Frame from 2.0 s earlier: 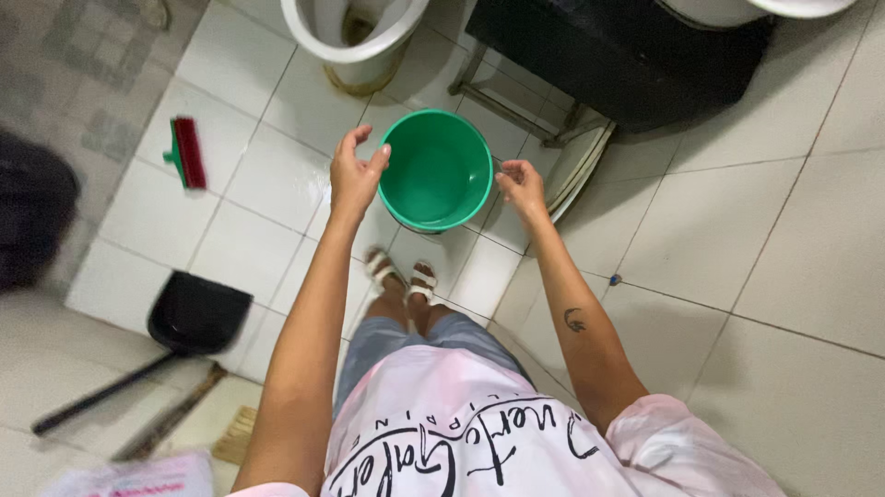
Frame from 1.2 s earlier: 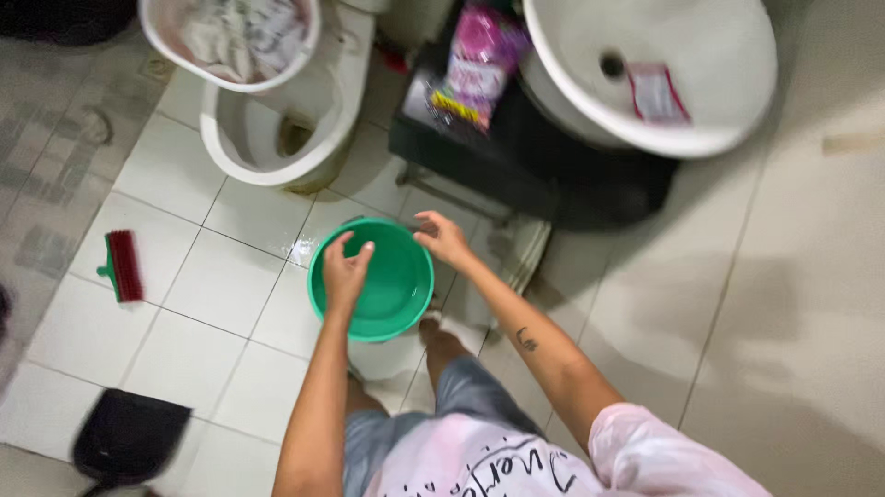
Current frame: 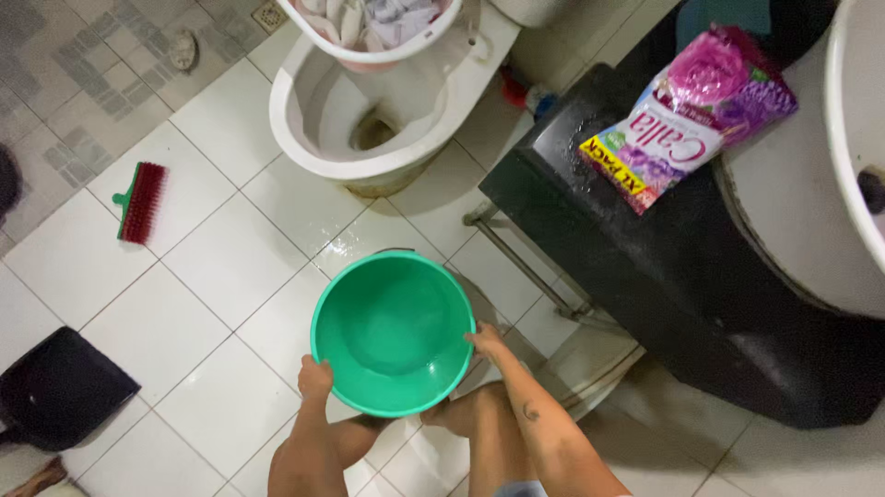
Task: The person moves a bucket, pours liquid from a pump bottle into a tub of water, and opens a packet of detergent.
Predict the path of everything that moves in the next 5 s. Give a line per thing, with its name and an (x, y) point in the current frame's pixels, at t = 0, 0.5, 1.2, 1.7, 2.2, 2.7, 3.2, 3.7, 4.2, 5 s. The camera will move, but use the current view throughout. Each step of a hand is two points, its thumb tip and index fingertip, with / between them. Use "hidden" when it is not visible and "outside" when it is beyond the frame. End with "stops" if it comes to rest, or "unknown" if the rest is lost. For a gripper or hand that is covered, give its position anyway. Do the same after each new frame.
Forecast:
green plastic bucket: (393, 334) (405, 350) (404, 383) (286, 274) (223, 192) (223, 145) (205, 119) (168, 90) (152, 79) (187, 87)
left hand: (329, 354)/(313, 355) (331, 367)/(327, 366) (296, 421)/(293, 434) (155, 356)/(157, 363) (120, 264)/(117, 273) (159, 204)/(155, 217) (179, 96)/(166, 125) (225, 40)/(204, 70) (222, 26)/(200, 59) (287, 6)/(262, 42)
right hand: (463, 332)/(470, 325) (478, 349)/(480, 345) (516, 359)/(516, 354) (430, 251)/(434, 246) (349, 162)/(359, 163) (184, 255)/(182, 213) (243, 203)/(245, 201) (270, 142)/(271, 135) (263, 125)/(262, 117) (329, 115)/(327, 106)

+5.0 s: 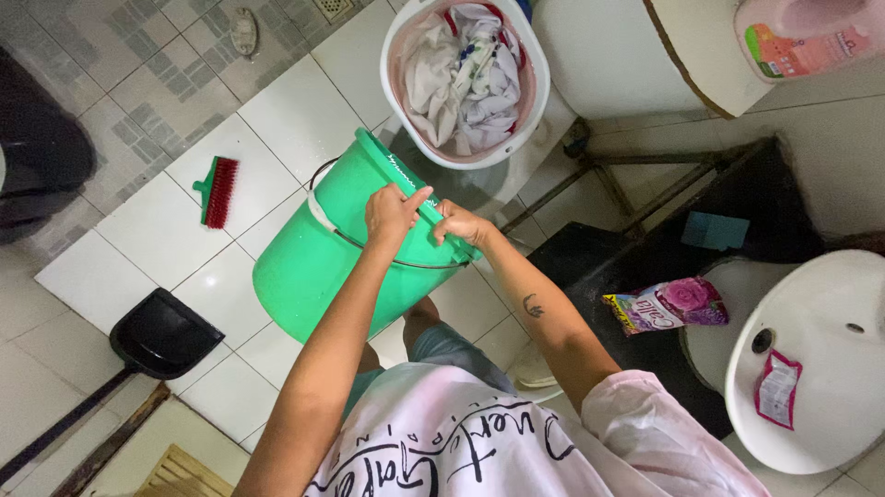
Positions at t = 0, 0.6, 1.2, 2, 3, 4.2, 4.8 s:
green plastic bucket: (359, 242) (370, 239) (353, 252) (314, 259) (242, 240) outside outside
left hand: (432, 191)/(409, 208) (461, 186)/(433, 181) (454, 180)/(430, 189) (421, 208)/(398, 214) (201, 307)/(117, 296) (85, 103)/(47, 102) outside
right hand: (438, 239)/(437, 234) (450, 227)/(437, 213) (439, 215)/(439, 221) (404, 246)/(406, 248) (275, 314)/(280, 297) outside outside

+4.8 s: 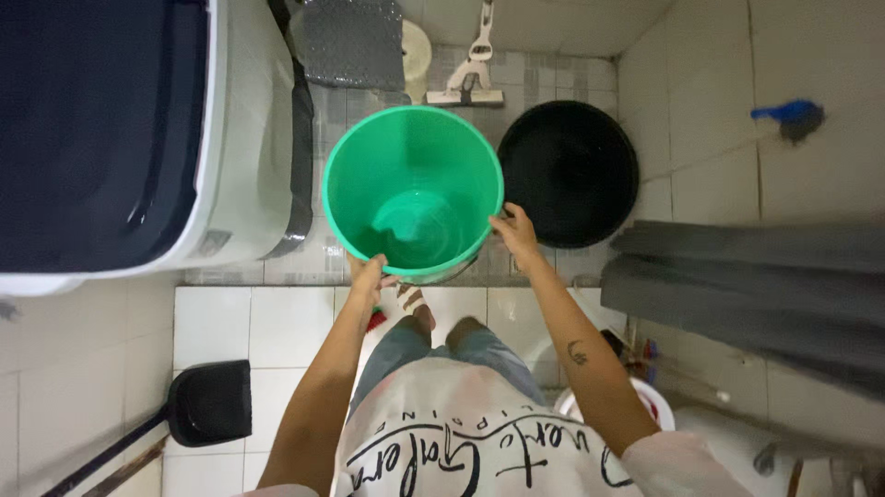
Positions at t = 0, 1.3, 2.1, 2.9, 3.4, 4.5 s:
green plastic bucket: (412, 195) (366, 128) (373, 107) stops
black water dipper: hidden hidden hidden (582, 135) (582, 135) (572, 166)
left hand: (385, 258)/(362, 238) (345, 155)/(327, 146) (388, 102)/(364, 89) (493, 129)/(492, 103) (457, 145)/(468, 118) (463, 151)/(475, 131)
right hand: (490, 215)/(503, 203) (407, 79)/(412, 63) (412, 85)/(422, 72) (509, 138)/(521, 132) (535, 169)/(550, 163) (535, 191)/(555, 188)

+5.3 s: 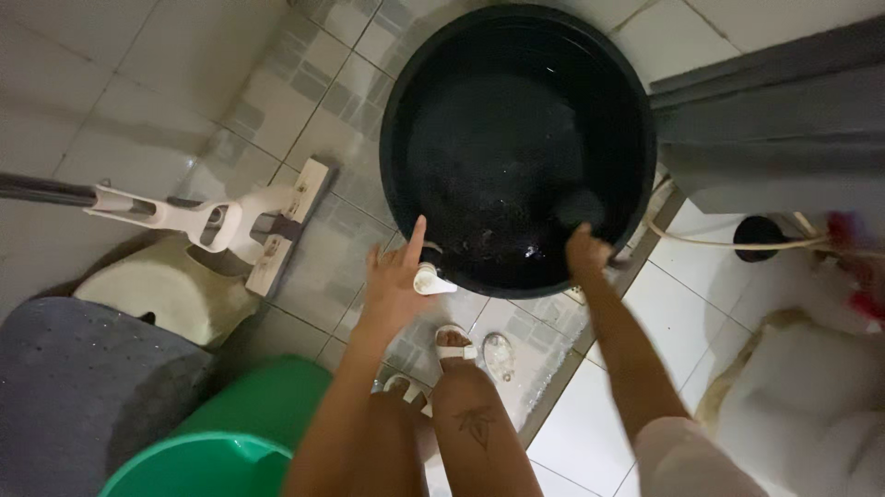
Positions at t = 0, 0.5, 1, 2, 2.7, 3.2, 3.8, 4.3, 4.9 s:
dark pump bottle with white pump: (427, 272) (440, 287) (702, 442) outside outside outside outside outside outside
black water dipper: (578, 218) (509, 236) (832, 468) outside outside outside outside outside outside
left hand: (449, 291)/(418, 218) (454, 308)/(426, 227) (645, 464)/(764, 335) outside outside outside outside outside outside
right hand: (561, 250)/(579, 249) (506, 262)/(504, 275) (667, 437)/(644, 444) outside outside outside outside outside outside

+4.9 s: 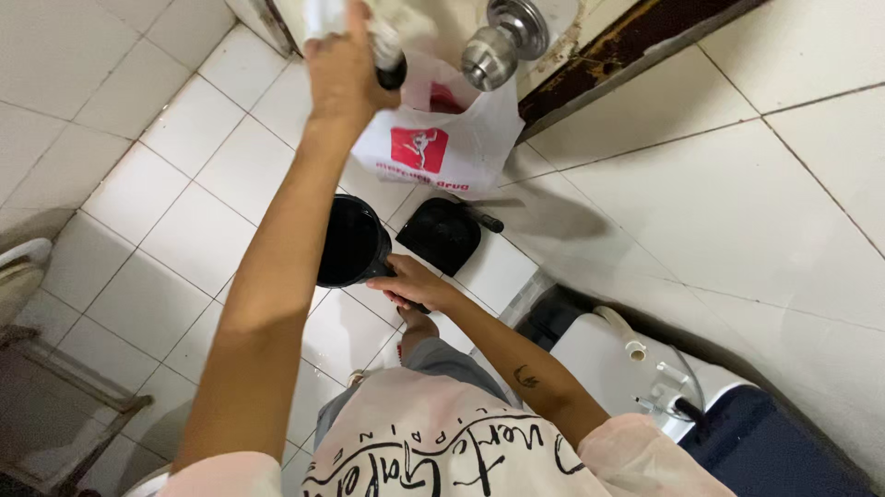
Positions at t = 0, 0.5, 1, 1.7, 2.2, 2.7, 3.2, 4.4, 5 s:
dark pump bottle with white pump: (386, 61) (416, 94) (376, 100) hidden hidden hidden hidden hidden hidden
black water dipper: (350, 242) (353, 243) (323, 230) (354, 255) (238, 251) (46, 202) (32, 174) outside outside
white plastic bag with red logo: (429, 134) (423, 136) (412, 130) (448, 96) stops
left hand: (395, 97)/(362, 19) (402, 124)/(383, 30) (304, 74)/(307, 71) (253, 266)/(229, 239) (120, 322)/(90, 304) outside (36, 207)/(36, 201) (13, 79)/outside outside
right hand: (369, 285)/(382, 283) (374, 285)/(384, 281) (366, 272)/(378, 270) (381, 273)/(388, 275) (268, 272)/(272, 270) (91, 225)/(101, 227) (65, 223)/(96, 232) outside outside

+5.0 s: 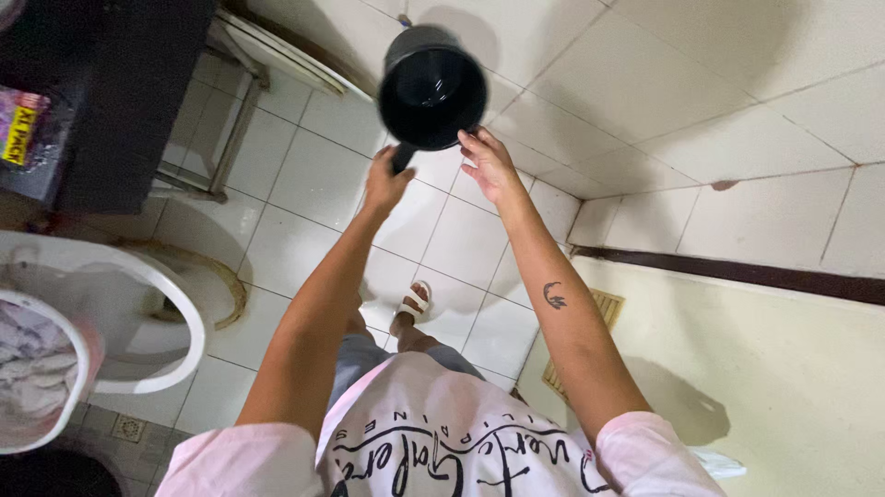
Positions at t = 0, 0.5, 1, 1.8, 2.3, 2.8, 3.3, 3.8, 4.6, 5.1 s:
black water dipper: (431, 90) (255, 109) (269, 42) (268, 58) (327, 80) (315, 62) (317, 61) (300, 57) (298, 76) (280, 94)
left hand: (415, 171)/(401, 147) (249, 184)/(243, 173) (252, 128)/(245, 106) (253, 121)/(254, 119) (290, 122)/(293, 113) (285, 111)/(291, 100) (286, 110)/(293, 101) (276, 111)/(278, 102) (280, 120)/(275, 104) (273, 150)/(267, 137)
right hand: (462, 133)/(463, 129) (347, 88)/(354, 75) (298, 40)/(315, 25) (356, 77)/(365, 79) (382, 117)/(399, 106) (355, 108)/(363, 98) (340, 95)/(345, 85) (306, 91)/(309, 79) (356, 108)/(360, 103) (353, 120)/(357, 115)

